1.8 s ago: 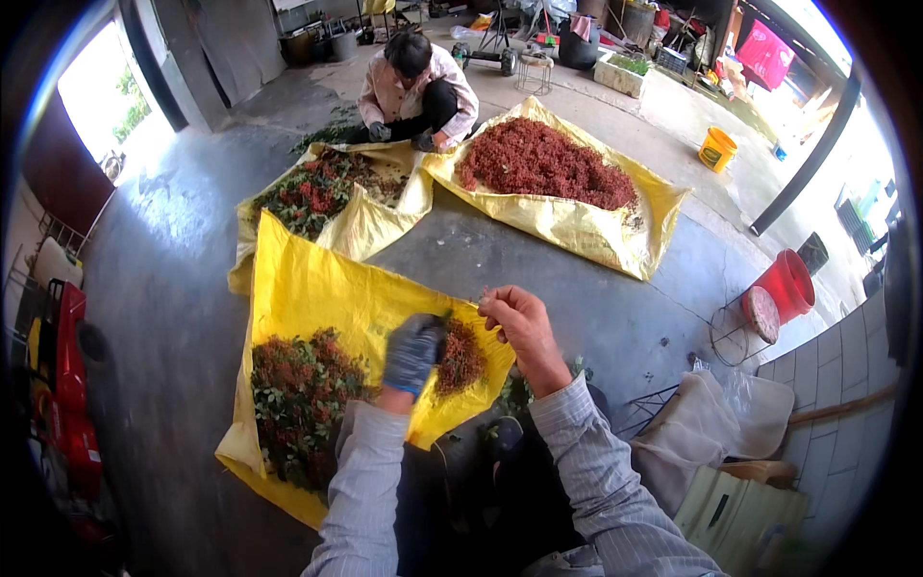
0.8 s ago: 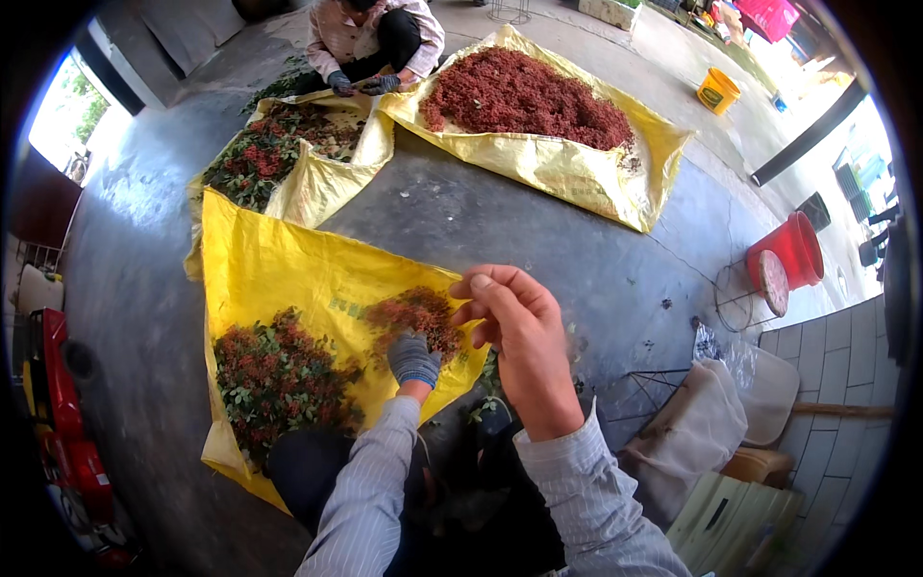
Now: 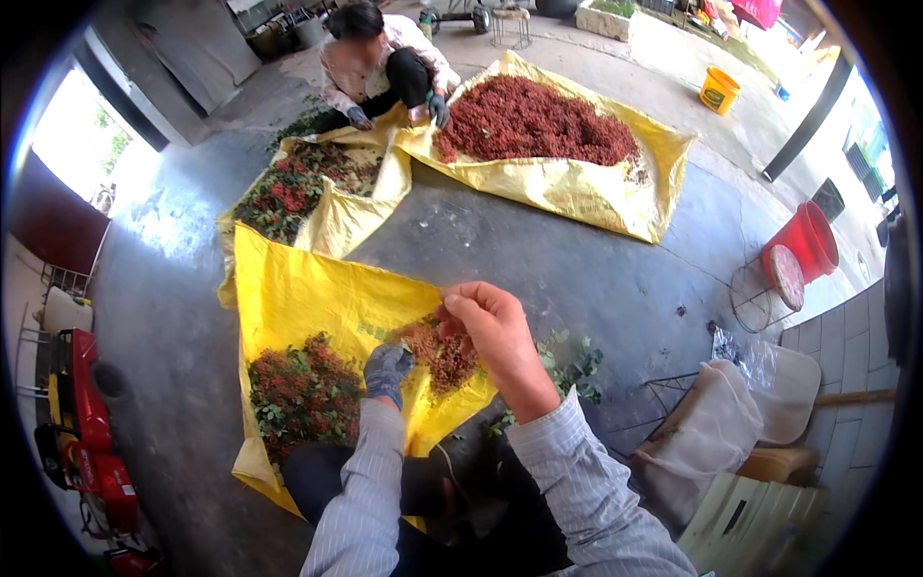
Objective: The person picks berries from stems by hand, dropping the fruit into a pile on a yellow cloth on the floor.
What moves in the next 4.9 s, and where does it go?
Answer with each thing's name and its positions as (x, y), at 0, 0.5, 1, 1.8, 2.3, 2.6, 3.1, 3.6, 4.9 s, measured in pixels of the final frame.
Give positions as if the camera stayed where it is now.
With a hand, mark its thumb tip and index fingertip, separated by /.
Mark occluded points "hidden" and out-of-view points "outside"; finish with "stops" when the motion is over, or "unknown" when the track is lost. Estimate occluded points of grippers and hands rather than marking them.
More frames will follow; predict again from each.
small leafy berry sprig: (404, 348) (376, 336) (368, 333) (368, 355) (361, 340) hidden hidden hidden hidden
left hand: (398, 344)/(397, 341) (362, 331)/(363, 324) (355, 331)/(360, 327) (359, 338)/(366, 338) (345, 330)/(353, 325) (441, 371)/(441, 369) (464, 411)/(464, 408) (326, 359)/(324, 362) (357, 391)/(354, 393)
right hand: (454, 296)/(446, 299) (393, 337)/(395, 321) (380, 333)/(381, 317) (385, 350)/(391, 341) (399, 328)/(402, 323) (430, 290)/(425, 286) (467, 280)/(460, 277) (439, 286)/(430, 284) (404, 318)/(396, 317)

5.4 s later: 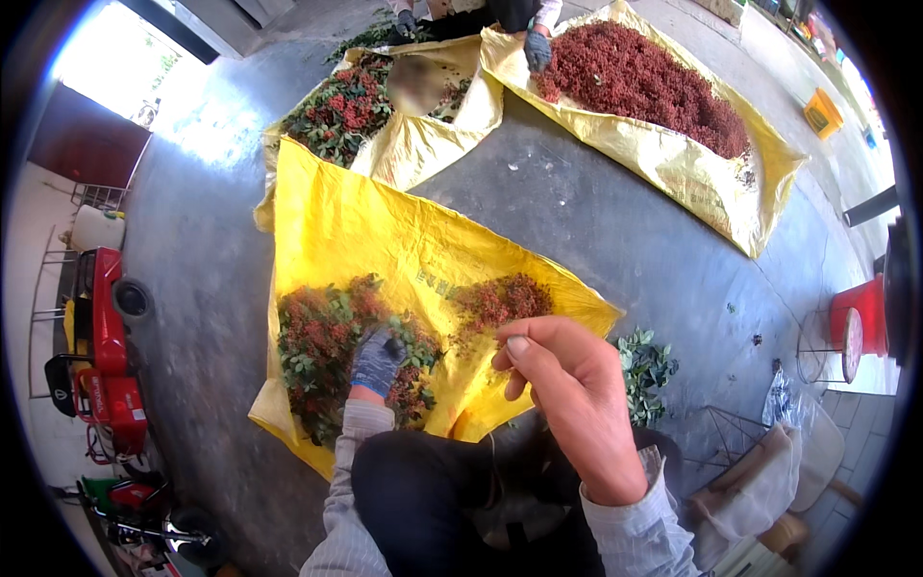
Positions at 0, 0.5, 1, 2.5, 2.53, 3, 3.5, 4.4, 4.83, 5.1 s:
bunch of leafy berry sprigs: (395, 330) (402, 320) (455, 312) (497, 328) (494, 324) (499, 324) (468, 327) (479, 337) (450, 325) (456, 311)
left hand: (388, 323)/(386, 323) (361, 302)/(367, 290) (411, 305)/(421, 293) (474, 345)/(474, 301) (481, 350)/(480, 301) (492, 354)/(492, 331) (455, 315)/(460, 304) (458, 328)/(469, 314) (404, 303)/(420, 278) (405, 296)/(423, 276)
right hand: (521, 344)/(507, 336) (449, 357)/(455, 336) (487, 347)/(493, 309) (523, 332)/(529, 314) (523, 334)/(530, 315) (516, 345)/(520, 323) (503, 345)/(498, 331) (570, 320)/(554, 311) (534, 333)/(535, 310) (510, 367)/(512, 333)

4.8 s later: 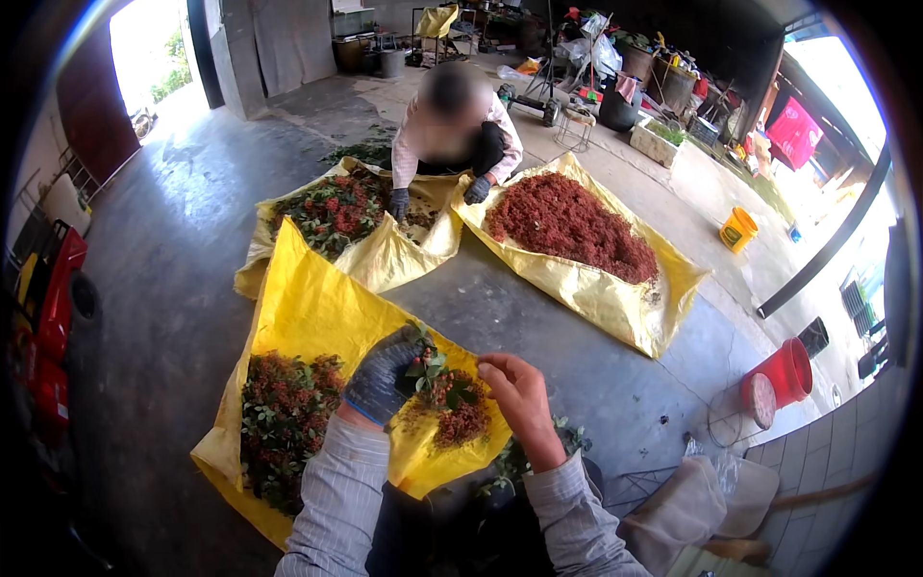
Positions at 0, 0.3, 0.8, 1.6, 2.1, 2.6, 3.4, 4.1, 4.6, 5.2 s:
bunch of leafy berry sprigs: (430, 368) (435, 359) (436, 359) (446, 365) (460, 364) (458, 386) (476, 390) (469, 401) (466, 401) (431, 366)
left hand: (410, 343)/(420, 331) (412, 339)/(423, 330) (414, 340)/(424, 330) (432, 340)/(434, 334) (428, 345)/(432, 335) (445, 369)/(450, 366) (475, 378)/(477, 374) (462, 384)/(466, 374) (453, 386)/(461, 371) (419, 352)/(422, 342)
right hand: (486, 367)/(484, 360) (477, 376)/(476, 361) (481, 371)/(485, 360) (472, 382)/(473, 375) (479, 375)/(480, 373) (503, 364)/(504, 361) (499, 360)/(500, 357) (492, 368)/(496, 362) (489, 370)/(492, 365) (503, 363)/(505, 358)

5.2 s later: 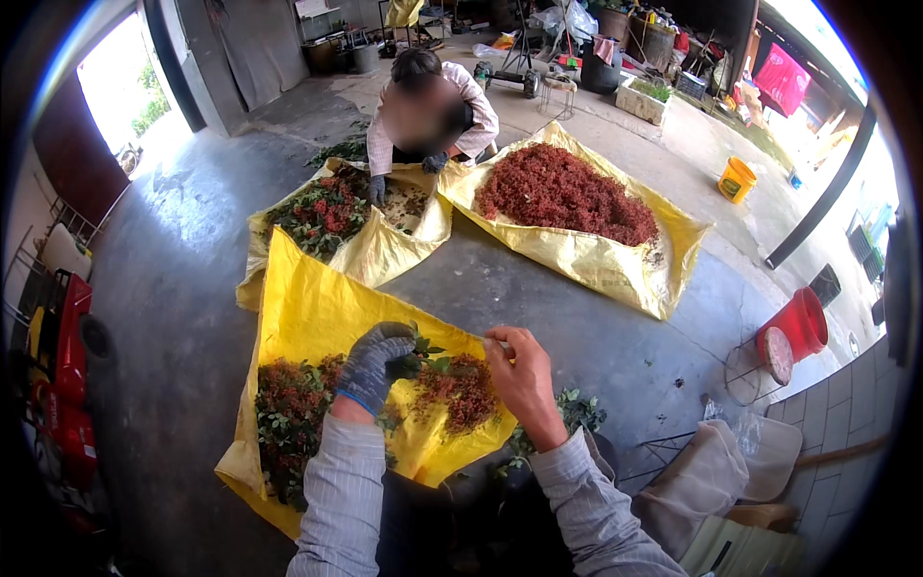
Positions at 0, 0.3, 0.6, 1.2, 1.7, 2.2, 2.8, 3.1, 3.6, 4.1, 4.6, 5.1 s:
bunch of leafy berry sprigs: (421, 355) (439, 360) (441, 360) (446, 363) (455, 368) (453, 371) (424, 371) hidden hidden hidden hidden hidden
left hand: (408, 342)/(410, 332) (433, 347)/(433, 339) (437, 346)/(437, 336) (443, 348)/(441, 339) (447, 348)/(446, 339) (438, 346)/(438, 336) (415, 343)/(415, 334) (535, 411)/(538, 403) (427, 371)/(435, 361) (388, 429)/(373, 423) (400, 422)/(383, 415) (346, 421)/(346, 420)
right hand: (490, 344)/(494, 338) (463, 364)/(465, 355) (449, 374)/(452, 364) (449, 373)/(446, 375) (454, 365)/(462, 369) (472, 358)/(470, 362) (512, 337)/(506, 340) (543, 329)/(530, 332) (552, 328)/(541, 330) (497, 333)/(485, 337) (478, 339)/(467, 344) (459, 344)/(449, 352)

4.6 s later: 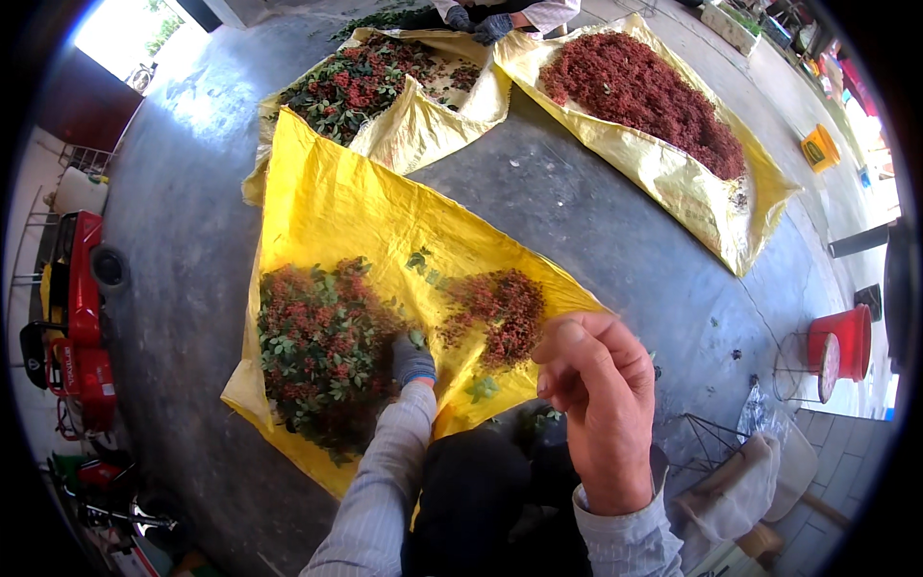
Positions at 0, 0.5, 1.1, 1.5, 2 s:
leafy sprig with red berries: hidden (354, 334) (387, 327) (507, 331) (502, 335)
left hand: (427, 344)/(406, 333) (361, 344)/(361, 343) (353, 325)/(352, 306) (468, 321)/(471, 295) (466, 313)/(471, 294)
right hand: (577, 326)/(553, 327) (542, 334)/(519, 340) (470, 362)/(461, 348) (567, 336)/(552, 324) (558, 333)/(554, 330)

